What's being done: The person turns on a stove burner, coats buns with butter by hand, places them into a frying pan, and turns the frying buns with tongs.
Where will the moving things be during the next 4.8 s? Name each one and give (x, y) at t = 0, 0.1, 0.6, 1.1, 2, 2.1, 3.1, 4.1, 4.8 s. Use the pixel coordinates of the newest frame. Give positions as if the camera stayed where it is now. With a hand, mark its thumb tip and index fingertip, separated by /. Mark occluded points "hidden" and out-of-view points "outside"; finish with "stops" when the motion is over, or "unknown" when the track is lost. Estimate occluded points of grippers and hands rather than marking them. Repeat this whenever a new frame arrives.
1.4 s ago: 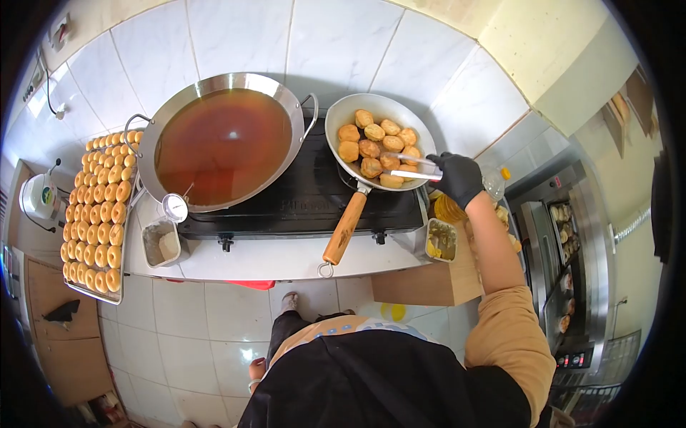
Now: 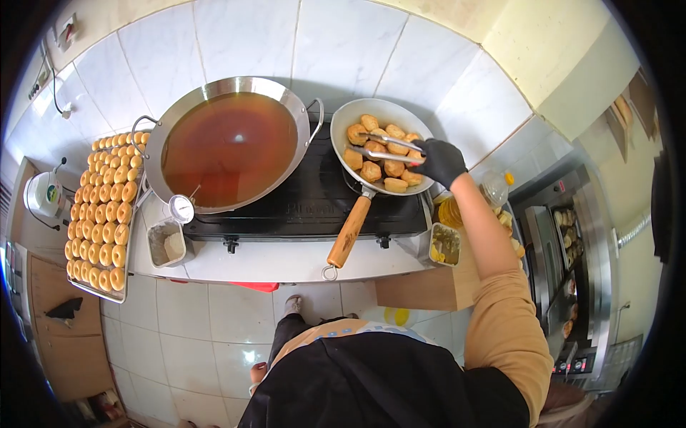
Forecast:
metal tongs with red handles: (392, 149) (396, 141) (393, 145) (397, 159) (445, 193) (452, 215) (461, 243) (453, 238) (495, 319)
left hand: (267, 363)/(264, 361) (266, 361)/(264, 360) (267, 364)/(264, 363) (266, 360)/(263, 359) (277, 322)/(274, 311) (291, 321)/(289, 308) (469, 289)/(462, 285) (467, 287)/(457, 282) (478, 346)/(470, 341)
right hand: (415, 169)/(415, 147) (414, 156)/(413, 139) (411, 162)/(412, 140) (421, 173)/(418, 155) (447, 223)/(457, 209) (448, 251)/(452, 240) (500, 281)/(498, 263) (494, 215)/(499, 205) outside

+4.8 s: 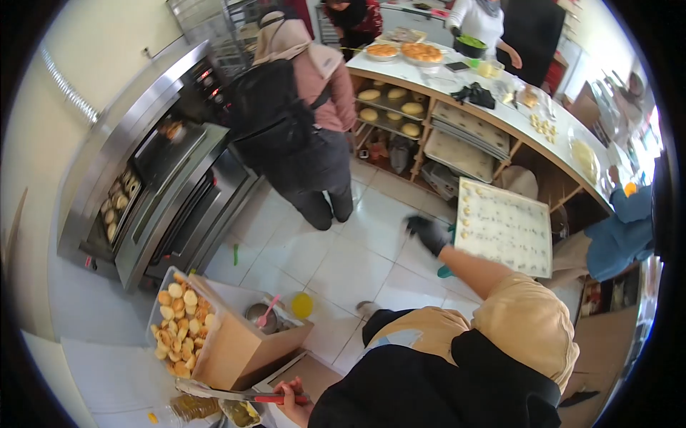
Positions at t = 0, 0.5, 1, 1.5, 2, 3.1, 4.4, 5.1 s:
metal tongs with red handles: (249, 396) (298, 322) (337, 271) (320, 315) (316, 419) (302, 393) (274, 314) (271, 312)
black bowl of lettuce: (469, 45) (469, 45) (504, 73) (456, 132) (347, 312) (385, 256) (496, 59) (486, 35)
left hand: (282, 387)/(284, 386) (346, 315)/(337, 317) (382, 273)/(378, 277) (373, 306)/(366, 308) (363, 385)/(363, 389) (360, 369)/(358, 377) (323, 289)/(317, 284) (318, 288)/(309, 283)
right hand: (410, 226)/(405, 224) (498, 77)/(485, 75) (501, 94)/(497, 92) (468, 142)/(456, 139) (360, 278)/(343, 282) (405, 226)/(382, 221) (510, 63)/(504, 61) (500, 49)/(497, 49)

